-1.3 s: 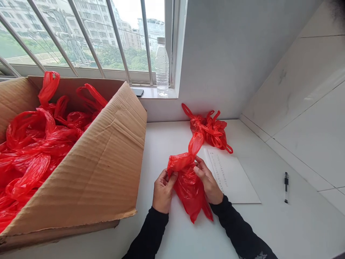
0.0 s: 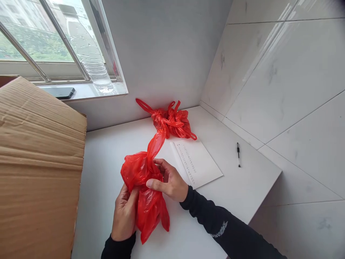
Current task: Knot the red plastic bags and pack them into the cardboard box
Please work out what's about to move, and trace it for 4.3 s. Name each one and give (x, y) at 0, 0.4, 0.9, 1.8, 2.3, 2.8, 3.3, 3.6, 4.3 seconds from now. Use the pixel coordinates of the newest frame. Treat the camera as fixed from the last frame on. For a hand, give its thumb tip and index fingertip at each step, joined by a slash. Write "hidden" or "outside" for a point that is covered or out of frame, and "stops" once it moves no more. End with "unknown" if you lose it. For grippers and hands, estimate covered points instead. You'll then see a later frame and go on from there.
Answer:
knotted red plastic bag: (145, 187) (143, 188) (152, 183) stops
left hand: (141, 185)/(138, 172) (145, 187)/(138, 173) (144, 186)/(141, 172) (143, 192)/(133, 171) (138, 188)/(132, 175) (149, 196)/(138, 173) (151, 195)/(139, 173) (144, 190)/(138, 175) (148, 191)/(140, 176)
right hand: (148, 189)/(148, 163) (149, 182)/(148, 164) (155, 175)/(155, 171) (156, 176)/(154, 161) (151, 182)/(150, 161) (153, 180)/(154, 159) (154, 179)/(154, 158) (151, 181)/(153, 159) (156, 178)/(157, 157)

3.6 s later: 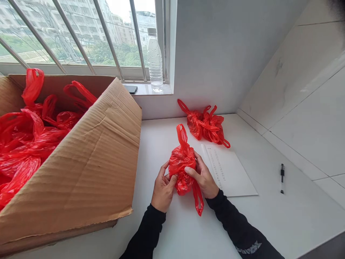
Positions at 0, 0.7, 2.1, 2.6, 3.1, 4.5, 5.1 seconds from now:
knotted red plastic bag: (182, 168) (184, 169) (182, 160) (183, 162) (184, 162) (178, 165) (178, 162)
left hand: (180, 173)/(172, 160) (183, 175)/(175, 162) (181, 176)/(177, 162) (181, 176)/(173, 160) (179, 172)/(176, 165) (170, 166)/(177, 160) (175, 171)/(170, 157)
right hand: (188, 168)/(189, 150) (191, 167)/(192, 149) (184, 173)/(197, 147) (186, 170)/(201, 145) (188, 167)/(195, 147) (191, 168)/(192, 151) (193, 165)/(192, 155)

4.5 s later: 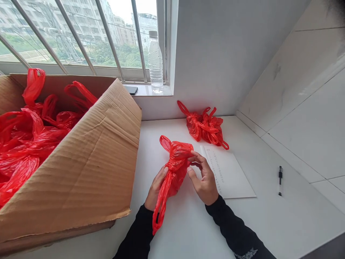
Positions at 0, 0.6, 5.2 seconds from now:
knotted red plastic bag: (177, 166) (177, 163) (47, 135)
left hand: (169, 167)/(176, 162) (173, 172)/(169, 158) (50, 137)/(59, 131)

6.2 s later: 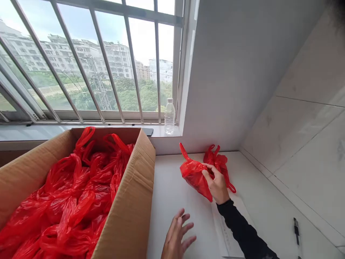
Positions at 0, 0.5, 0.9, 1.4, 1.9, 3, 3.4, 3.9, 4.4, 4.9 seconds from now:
knotted red plastic bag: (196, 177) (198, 239) outside outside outside outside outside outside outside outside
right hand: (204, 171)/(200, 167) (206, 226)/(201, 212) (206, 252)/(200, 242) outside/(199, 243) outside/(198, 248) (206, 249)/(199, 235) outside/(198, 248) outside/(195, 243) (207, 254)/(200, 235) (210, 251)/(202, 240)

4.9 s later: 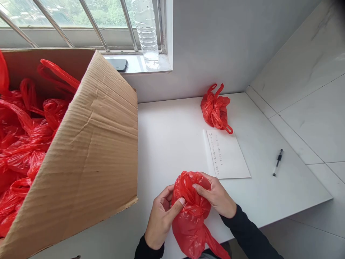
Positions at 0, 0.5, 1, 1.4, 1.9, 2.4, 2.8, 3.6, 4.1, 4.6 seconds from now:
knotted red plastic bag: (190, 211) (190, 210) (182, 198) (183, 195) (183, 195) (184, 195) (183, 194) (181, 192) (184, 187) (184, 184)
left hand: (185, 200)/(185, 183) (184, 198)/(185, 181) (170, 187)/(171, 177) (178, 190)/(173, 176) (178, 193)/(172, 176) (175, 196)/(170, 174) (177, 195)/(170, 175) (176, 194)/(165, 172) (180, 199)/(172, 176) (179, 194)/(169, 177)
right hand: (194, 185)/(187, 177) (194, 183)/(191, 181) (194, 195)/(186, 179) (195, 194)/(187, 178) (192, 190)/(185, 183) (194, 187)/(189, 183) (195, 188)/(190, 183) (190, 200)/(185, 179) (195, 184)/(191, 174) (196, 195)/(192, 171)

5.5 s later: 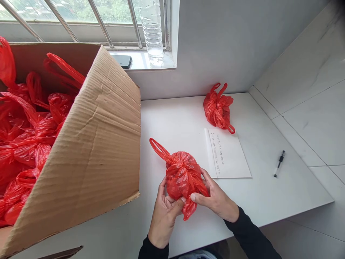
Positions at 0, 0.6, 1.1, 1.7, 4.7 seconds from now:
knotted red plastic bag: (184, 179) (188, 185) (184, 202) (185, 202) (90, 140)
left hand: (186, 196)/(169, 174) (173, 186)/(185, 181) (181, 196)/(176, 179) (181, 194)/(179, 179) (84, 162)/(95, 131)
right hand: (194, 195)/(191, 167) (198, 189)/(194, 170) (193, 192)/(188, 185) (196, 190)/(191, 181) unknown

